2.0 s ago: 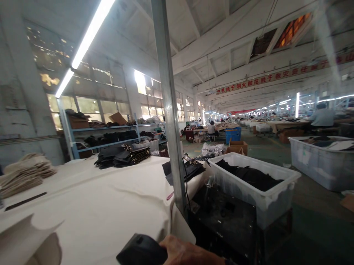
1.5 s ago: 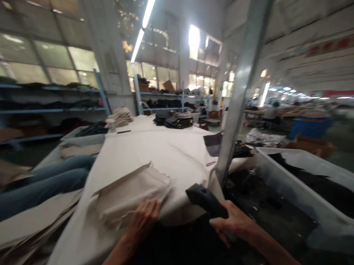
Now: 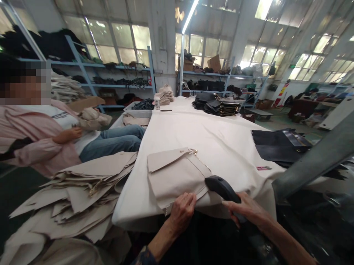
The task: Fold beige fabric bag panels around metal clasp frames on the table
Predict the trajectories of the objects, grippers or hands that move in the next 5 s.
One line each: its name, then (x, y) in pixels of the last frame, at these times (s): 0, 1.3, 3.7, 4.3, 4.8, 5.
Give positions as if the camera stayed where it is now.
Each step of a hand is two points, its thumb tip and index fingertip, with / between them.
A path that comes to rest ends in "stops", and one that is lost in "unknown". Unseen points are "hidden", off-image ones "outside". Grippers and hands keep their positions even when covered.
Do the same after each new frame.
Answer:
black handheld steamer: (225, 191) (207, 178) (282, 221) (246, 206) (213, 188) (214, 177)
beige fabric bag panel with gold zipper: (176, 175) (189, 204) (183, 174) (184, 180) (182, 180) (180, 180)
left hand: (191, 200)/(196, 196) (181, 176)/(188, 169) (197, 175)/(207, 178) (189, 172)/(189, 174) stops
right hand: (222, 200)/(230, 210) (205, 191)/(209, 192) (283, 250)/outside (245, 224)/(253, 233) (210, 200)/(214, 204) (210, 184)/(216, 189)

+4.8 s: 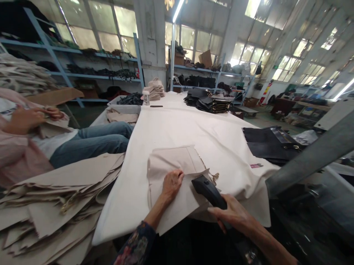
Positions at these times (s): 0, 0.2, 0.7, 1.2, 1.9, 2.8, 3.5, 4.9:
black handheld steamer: (212, 194) (213, 181) (225, 191) (216, 192) (238, 180) (249, 186) (264, 211) (234, 198)
left hand: (183, 174)/(184, 178) (183, 174)/(184, 178) (191, 179)/(193, 175) (192, 173)/(196, 177) (195, 178)/(198, 179) (190, 170)/(193, 172) (200, 200)/(204, 197) (195, 206)/(199, 200)
right hand: (209, 208)/(214, 211) (209, 190)/(215, 195) (221, 205)/(230, 213) (215, 206)/(219, 208) (234, 191)/(242, 200) (245, 196)/(254, 209) (263, 233)/(275, 246) (232, 214)/(244, 225)

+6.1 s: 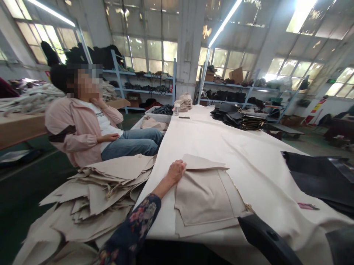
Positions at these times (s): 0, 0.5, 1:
beige fabric bag panel with gold zipper: (207, 196) (209, 205) (230, 226)
left hand: (185, 168)/(186, 169) (184, 159)/(180, 165) (188, 193)/(182, 201)

